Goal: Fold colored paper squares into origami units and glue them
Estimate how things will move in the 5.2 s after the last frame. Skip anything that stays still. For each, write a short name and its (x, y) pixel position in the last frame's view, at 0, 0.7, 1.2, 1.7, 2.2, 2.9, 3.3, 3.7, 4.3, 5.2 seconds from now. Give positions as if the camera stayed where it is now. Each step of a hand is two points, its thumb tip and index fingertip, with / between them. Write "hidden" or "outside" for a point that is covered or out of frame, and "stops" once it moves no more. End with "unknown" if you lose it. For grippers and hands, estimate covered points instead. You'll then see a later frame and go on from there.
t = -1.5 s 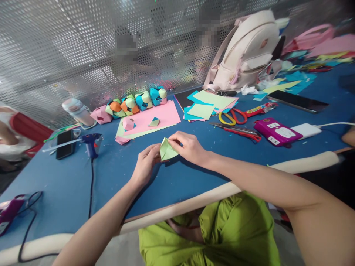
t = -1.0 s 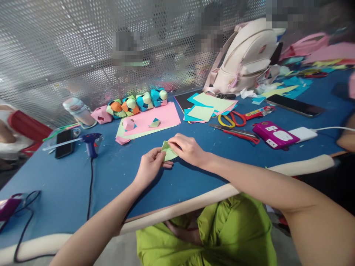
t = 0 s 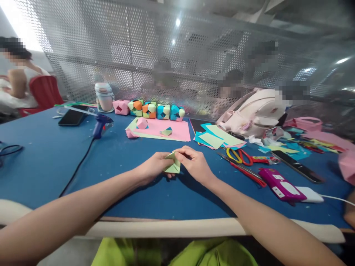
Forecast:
light green folded origami paper: (174, 164) (168, 159) (170, 156) (172, 160) (173, 155) (173, 156) (173, 158) (172, 160) stops
left hand: (180, 162)/(180, 166) (174, 161)/(173, 160) (171, 161)/(172, 154) (178, 156)/(180, 156) (175, 152)/(178, 153) (175, 151)/(175, 155) (175, 151)/(173, 155) (175, 151)/(173, 157) (174, 150)/(174, 157) (179, 157)/(176, 157)
right hand: (176, 155)/(172, 155) (179, 157)/(172, 156) (180, 157)/(177, 157) (183, 156)/(179, 158) (180, 156)/(181, 151) (181, 156)/(176, 154) (180, 158)/(173, 155) (180, 159)/(170, 153) stops

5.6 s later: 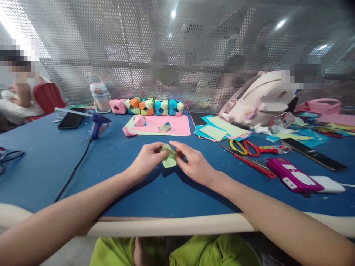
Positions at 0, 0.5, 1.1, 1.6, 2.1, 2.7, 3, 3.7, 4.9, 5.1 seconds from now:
left hand: (171, 153)/(172, 155) (170, 145)/(169, 153) (170, 145)/(170, 153) (169, 148)/(175, 146) (171, 150)/(176, 144) (174, 145)/(172, 151) (175, 146)/(173, 151) (176, 147)/(176, 153) (173, 147)/(173, 147) (176, 148)/(177, 148)
right hand: (177, 156)/(167, 144) (175, 157)/(164, 145) (175, 157)/(167, 147) (176, 149)/(172, 148) (174, 151)/(172, 155) (176, 148)/(174, 152) (176, 147)/(174, 152) (177, 148)/(175, 150) (177, 148)/(174, 147) (178, 146)/(177, 150)

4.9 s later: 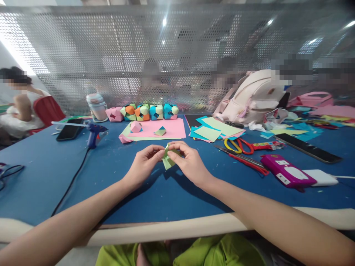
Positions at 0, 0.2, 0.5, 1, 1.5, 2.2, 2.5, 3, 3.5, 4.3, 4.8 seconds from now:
left hand: (166, 151)/(166, 152) (168, 153)/(170, 152) (168, 154)/(170, 153) (168, 154)/(168, 156) (166, 154)/(165, 157) (166, 150)/(167, 155) (167, 151)/(167, 155) (166, 152)/(165, 156) (167, 153)/(167, 157) (171, 156)/(175, 155) (171, 156)/(176, 158)
right hand: (169, 153)/(166, 152) (170, 151)/(169, 154) (171, 152)/(171, 158) (170, 154)/(171, 159) (168, 153)/(167, 150) (169, 151)/(163, 152) (169, 152)/(164, 153) (168, 153)/(163, 155) (170, 152)/(167, 156) (175, 149)/(173, 153) (176, 147)/(175, 151)

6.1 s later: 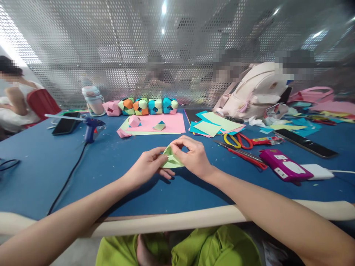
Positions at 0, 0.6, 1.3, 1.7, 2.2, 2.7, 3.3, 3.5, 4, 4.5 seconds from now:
light green folded origami paper: (171, 159) (168, 165) (171, 159) (169, 163) (163, 154) (163, 155) (163, 153) (167, 148) (168, 147) (170, 145)
left hand: (174, 156)/(174, 152) (167, 152)/(167, 161) (172, 154)/(176, 153) (175, 162)/(174, 156) (169, 153)/(164, 152) (162, 145)/(166, 151) (161, 149)/(169, 145) (164, 152)/(171, 147) (164, 150)/(170, 149) (164, 151)/(171, 157)
right hand: (174, 145)/(171, 151) (169, 150)/(168, 156) (174, 145)/(172, 150) (171, 149)/(168, 154) (168, 148)/(167, 151) (169, 148)/(168, 155) (170, 148)/(169, 154) (174, 144)/(173, 148) (175, 142)/(173, 148) (177, 141)/(175, 147)

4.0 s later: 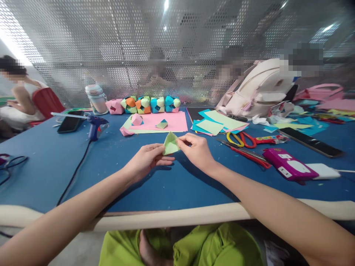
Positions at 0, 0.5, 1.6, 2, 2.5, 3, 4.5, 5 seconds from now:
light green folded origami paper: (171, 145) (173, 143) (171, 141) (170, 141) (169, 143) (161, 147) (164, 154) (166, 155)
left hand: (167, 148)/(173, 147) (167, 149)/(173, 154) (172, 149)/(169, 141) (170, 145)/(167, 144) (166, 141)/(163, 143) (162, 147)/(157, 145) (160, 140)/(173, 155) (164, 140)/(173, 150)
right hand: (178, 140)/(176, 146) (180, 139)/(178, 145) (178, 138)/(177, 145) (177, 139)/(175, 146) (169, 145)/(175, 150) (164, 148)/(168, 154) (167, 144)/(162, 147) (168, 143)/(163, 148)

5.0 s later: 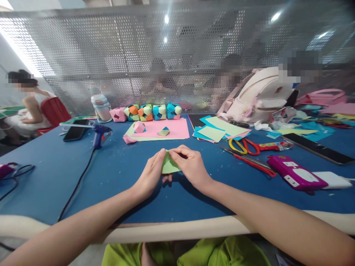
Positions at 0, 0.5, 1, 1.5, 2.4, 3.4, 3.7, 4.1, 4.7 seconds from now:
left hand: (167, 149)/(176, 159) (169, 150)/(174, 161) (170, 150)/(175, 158) (172, 152)/(175, 163) (175, 161)/(176, 163) (172, 165)/(176, 168) (177, 160)/(177, 164) (175, 159)/(175, 166) (169, 156)/(170, 159)
right hand: (171, 152)/(166, 157) (169, 153)/(167, 158) (168, 156)/(163, 157) (171, 154)/(169, 159) (172, 153)/(171, 155) (171, 152)/(170, 156) (173, 150)/(171, 156) (170, 154)/(169, 157) (169, 158)/(173, 161)

